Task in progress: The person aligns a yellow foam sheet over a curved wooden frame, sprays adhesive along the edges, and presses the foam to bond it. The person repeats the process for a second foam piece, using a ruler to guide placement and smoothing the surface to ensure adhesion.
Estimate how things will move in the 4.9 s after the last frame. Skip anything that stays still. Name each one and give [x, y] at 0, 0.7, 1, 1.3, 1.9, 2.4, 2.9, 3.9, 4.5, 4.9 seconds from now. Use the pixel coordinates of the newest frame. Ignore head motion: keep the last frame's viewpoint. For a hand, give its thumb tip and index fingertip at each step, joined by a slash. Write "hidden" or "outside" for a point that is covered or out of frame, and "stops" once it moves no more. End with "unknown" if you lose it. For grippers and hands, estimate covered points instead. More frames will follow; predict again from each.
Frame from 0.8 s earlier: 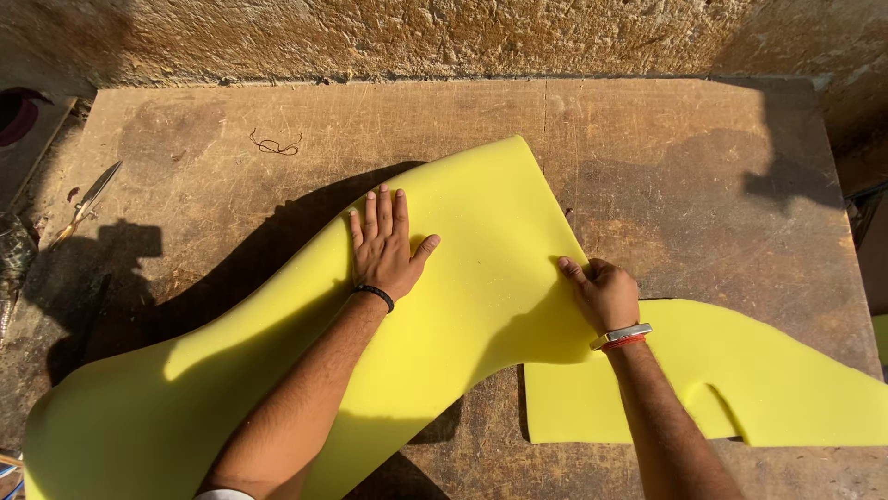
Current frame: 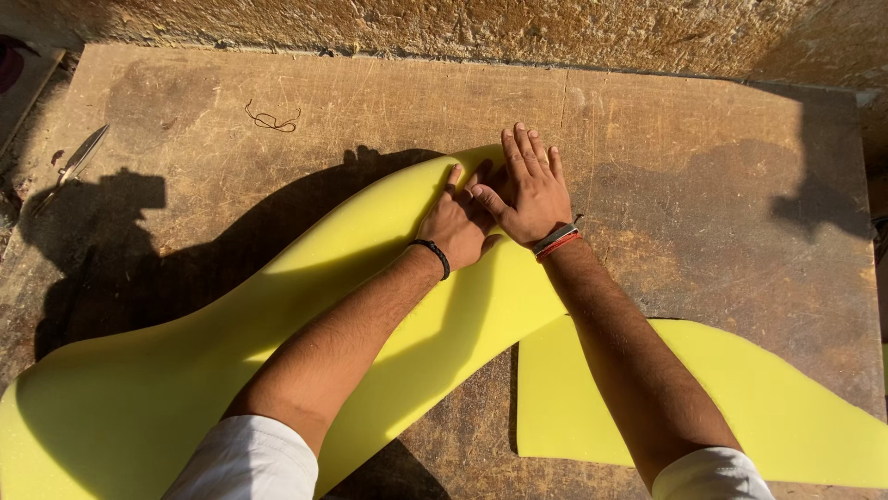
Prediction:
large yellow foam sheet: [284, 340] [310, 353] [316, 341] [332, 333] [348, 329] [355, 324] [337, 309] [335, 300] [356, 332] [350, 321]
left hand: [497, 234]/[507, 201] [429, 249]/[403, 197] [434, 243]/[407, 190] [370, 225]/[327, 190] [390, 265]/[357, 216] [407, 288]/[384, 231] [364, 324]/[330, 277] [154, 393]/[105, 354] [174, 403]/[129, 356] [164, 471]/[133, 421]
right hand: [482, 191]/[517, 135] [482, 169]/[518, 121] [425, 195]/[460, 140] [425, 192]/[460, 139] [378, 210]/[398, 166] [429, 188]/[473, 134] [457, 161]/[511, 110] [279, 329]/[300, 268] [169, 468]/[200, 399] [178, 464]/[209, 398]

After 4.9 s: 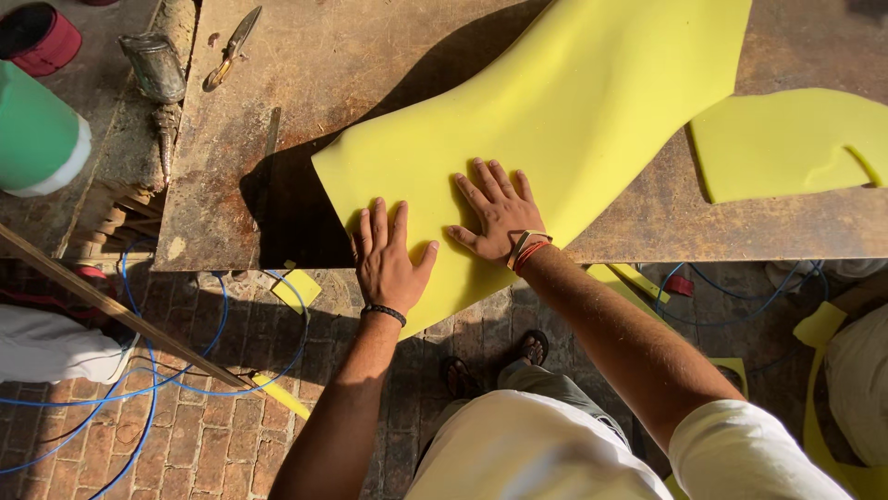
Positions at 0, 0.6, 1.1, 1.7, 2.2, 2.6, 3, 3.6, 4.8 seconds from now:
large yellow foam sheet: [548, 118] [527, 133] [527, 133] [527, 133] [527, 133] [527, 133] [527, 133] [527, 133] [505, 185]
thin metal ruler-like blade: [269, 156] [269, 156] [269, 156] [269, 156] [269, 156] [283, 154] [312, 163] [368, 276] [418, 341]
left hand: [432, 244]/[400, 202] [417, 244]/[382, 202] [571, 232]/[578, 226] [333, 289]/[305, 266] [167, 303]/[217, 279] [110, 280]/[155, 273] [135, 283]/[168, 278] [219, 317]/[247, 316] [417, 320]/[415, 326]
right hand: [452, 228]/[463, 175] [713, 219]/[625, 191] [702, 179]/[621, 160] [369, 298]/[297, 292] [258, 219]/[257, 221] [268, 226]/[285, 218] [310, 227]/[328, 214] [369, 351]/[371, 361] [438, 374]/[432, 360]

